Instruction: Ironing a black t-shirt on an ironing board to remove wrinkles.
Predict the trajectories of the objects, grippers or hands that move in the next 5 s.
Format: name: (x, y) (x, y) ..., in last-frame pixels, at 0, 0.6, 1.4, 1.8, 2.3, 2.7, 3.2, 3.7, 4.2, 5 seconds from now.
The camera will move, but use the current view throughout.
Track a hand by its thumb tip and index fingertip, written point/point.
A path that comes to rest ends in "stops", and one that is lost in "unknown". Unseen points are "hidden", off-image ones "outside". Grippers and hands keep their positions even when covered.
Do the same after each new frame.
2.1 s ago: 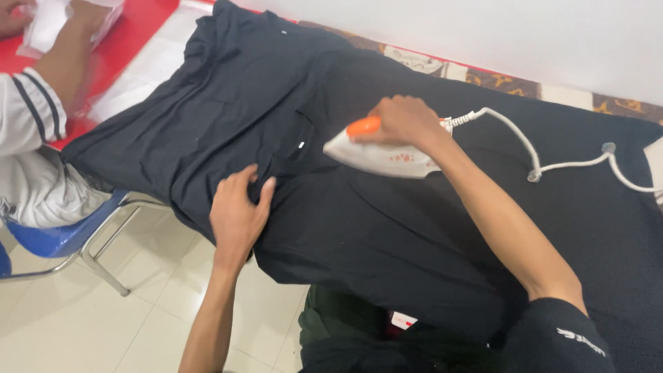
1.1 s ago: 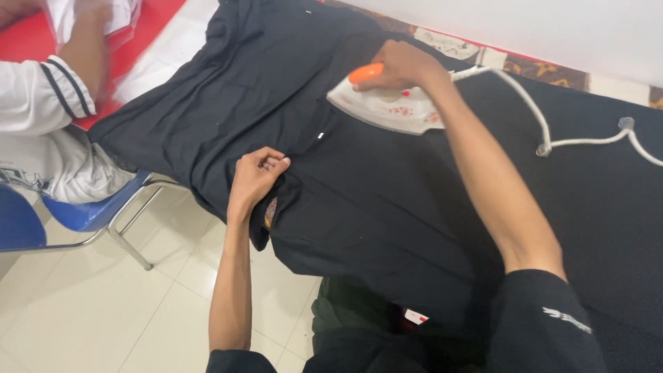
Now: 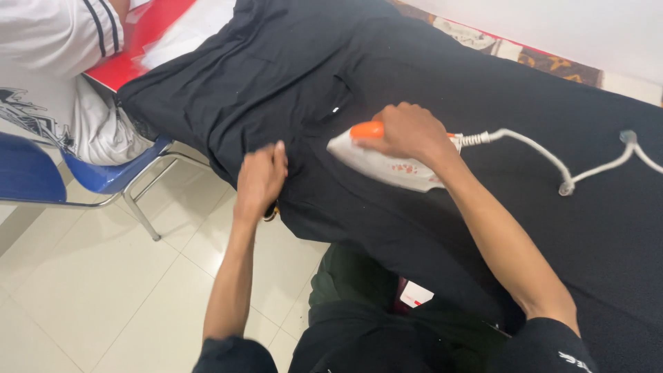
white and orange iron: (392, 157) (355, 151) (346, 166) (373, 195) (406, 212) (444, 174) (460, 226) (482, 166) (477, 184) (470, 244)
black t-shirt: (466, 171) (466, 172) (474, 176) (476, 184) (482, 184) (482, 185) (487, 176) (496, 195) (494, 196) (492, 187)
left hand: (286, 148)/(287, 162) (260, 194)/(271, 204) (278, 203)/(278, 201) (279, 205)/(280, 204) (279, 205)/(279, 204) (280, 204)/(279, 203) (286, 207)/(278, 200) (453, 302)/(483, 290) (444, 303)/(477, 306) (379, 276)/(378, 274)
right hand: (355, 148)/(374, 139) (317, 147)/(338, 133) (309, 170)/(329, 152) (346, 212)/(353, 188) (380, 236)/(387, 211) (408, 166)/(430, 157) (428, 234)/(443, 215) (447, 154)/(469, 147) (441, 175)/(470, 172) (431, 248)/(450, 231)

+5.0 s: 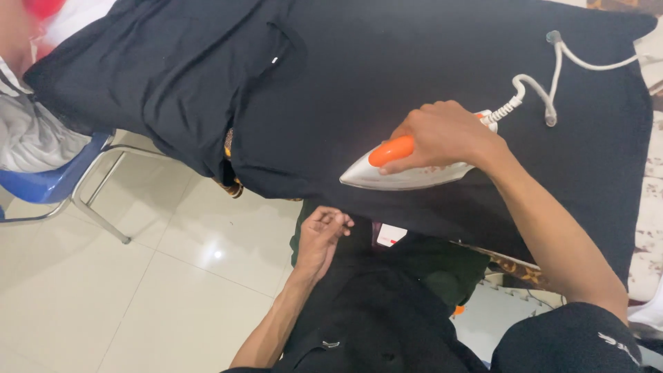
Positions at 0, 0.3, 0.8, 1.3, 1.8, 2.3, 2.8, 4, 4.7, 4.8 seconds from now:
white and orange iron: (414, 161) (397, 158) (401, 174) (425, 179) (469, 99) (525, 134) (570, 204) (586, 240) (551, 230) (538, 232)
black t-shirt: (435, 109) (431, 108) (432, 112) (429, 115) (433, 113) (432, 107) (442, 112) (442, 112) (436, 124) (436, 124)
left hand: (341, 216)/(341, 215) (321, 204)/(323, 206) (308, 204)/(307, 213) (312, 202)/(315, 215) (506, 269)/(521, 244) (514, 265)/(552, 254) (509, 318)/(530, 321) (497, 309)/(513, 301) (425, 247)/(426, 259) (426, 247)/(426, 258)
right hand: (378, 171)/(397, 153) (359, 167)/(381, 152) (379, 204)/(389, 183) (396, 198)/(415, 179) (435, 92)/(455, 74) (491, 129)/(512, 121) (539, 192)/(559, 188) (551, 245)/(567, 231) (516, 220)/(536, 220) (502, 236)/(520, 229)

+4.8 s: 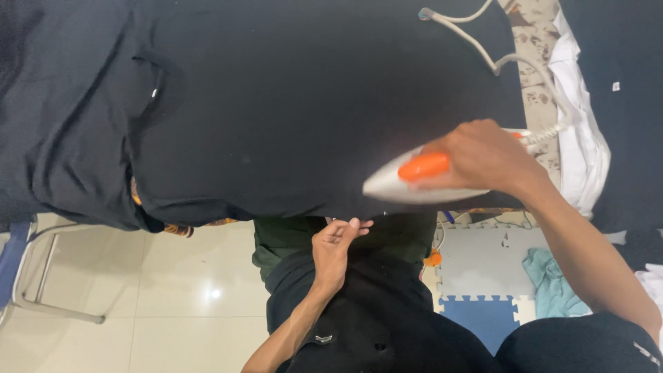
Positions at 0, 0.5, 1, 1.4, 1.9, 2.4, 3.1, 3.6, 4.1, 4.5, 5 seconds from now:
white and orange iron: (440, 171) (415, 168) (386, 175) (362, 168) (346, 175) (338, 175) (327, 182) (314, 185) (301, 186) (303, 172) (336, 180)
left hand: (360, 219)/(364, 230) (359, 223)/(360, 226) (359, 223)/(361, 224) (359, 222)/(361, 222) (320, 220)/(317, 209) (287, 219)/(282, 210) (278, 226)/(273, 220) (245, 246)/(270, 218) (242, 247)/(268, 219) (262, 235)/(284, 216) (271, 228)/(310, 205)
right hand: (410, 186)/(429, 173) (381, 179)/(404, 164) (355, 193)/(377, 175) (328, 183)/(351, 164) (313, 192)/(338, 171) (306, 199)/(329, 175) (294, 204)/(314, 178) (276, 204)/(301, 183) (263, 207)/(289, 183) (264, 187)/(295, 167) (303, 206)/(324, 183)

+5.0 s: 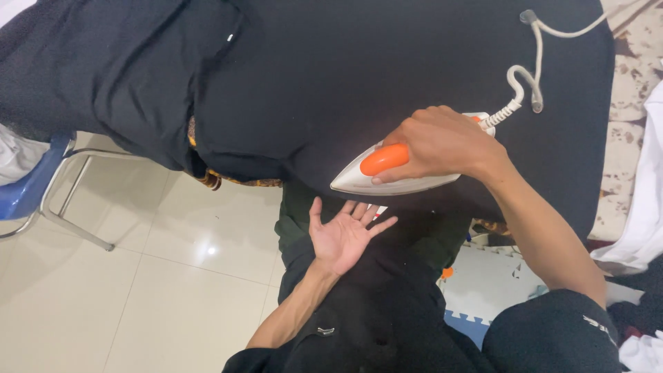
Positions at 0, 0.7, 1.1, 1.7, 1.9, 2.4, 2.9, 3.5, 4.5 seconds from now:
white and orange iron: (406, 164) (409, 172) (417, 173) (452, 172) (455, 178) (446, 169) (395, 152) (378, 117) (356, 126)
left hand: (315, 197)/(358, 184) (310, 201)/(359, 185) (319, 197)/(362, 185) (328, 197)/(383, 192) (329, 196)/(384, 191) (285, 201)/(319, 182) (278, 191)/(297, 182) (216, 175)/(219, 165) (209, 194)/(218, 180)
right hand: (368, 182)/(389, 164) (371, 191)/(394, 172) (382, 185)/(403, 170) (412, 182)/(434, 168) (416, 187)/(438, 173) (406, 172)/(425, 159) (358, 165)/(377, 147) (338, 121)/(365, 108) (322, 136)/(341, 121)

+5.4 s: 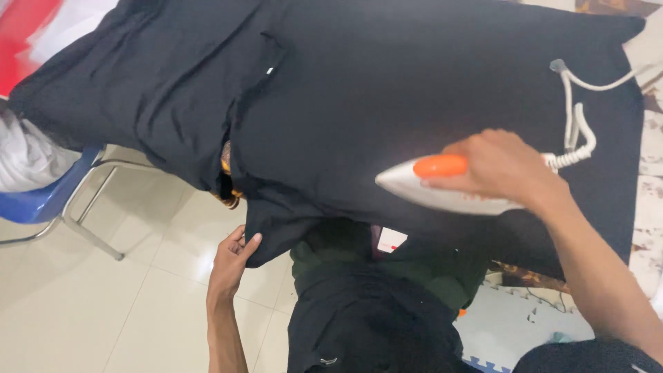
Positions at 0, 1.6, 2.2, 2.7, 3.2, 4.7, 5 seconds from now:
white and orange iron: (458, 183) hidden outside hidden hidden hidden hidden
black t-shirt: (430, 119) (417, 140) (433, 127) (434, 134) (433, 136) (425, 122) (429, 120)
left hand: (260, 234)/(265, 225) (275, 221)/(277, 217) (288, 243)/(281, 221) (263, 259)/(251, 221) (294, 177)/(301, 149) (258, 156)/(258, 144) (259, 159)/(256, 152)

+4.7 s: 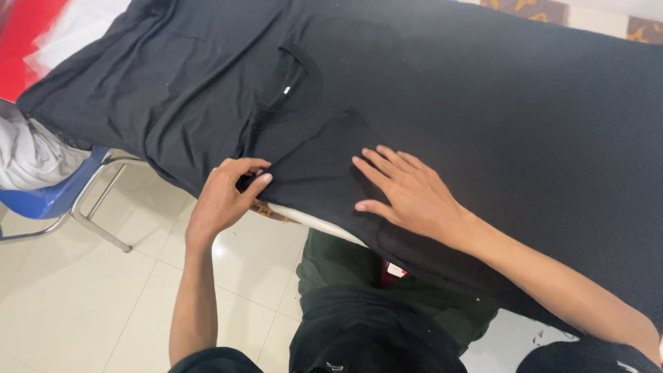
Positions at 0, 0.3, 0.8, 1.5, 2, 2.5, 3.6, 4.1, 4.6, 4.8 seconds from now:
black t-shirt: (451, 155) (454, 153) (465, 153) (497, 118) (486, 99) (481, 105) (466, 155) (474, 152) (483, 157) (479, 155)
left hand: (270, 179)/(270, 165) (270, 182)/(268, 173) (311, 170)/(296, 142) (278, 44)/(278, 31) outside outside (281, 192)/(273, 184) (300, 150)/(301, 132) (319, 174)/(321, 153) (334, 215)/(335, 187)
right hand: (358, 213)/(357, 164) (378, 207)/(371, 161) (436, 222)/(437, 176) (533, 224)/(526, 206) (593, 97)/(589, 98) (593, 186)/(580, 159) (601, 282)/(644, 265) (653, 273)/(662, 254) (652, 327)/outside (638, 336)/outside

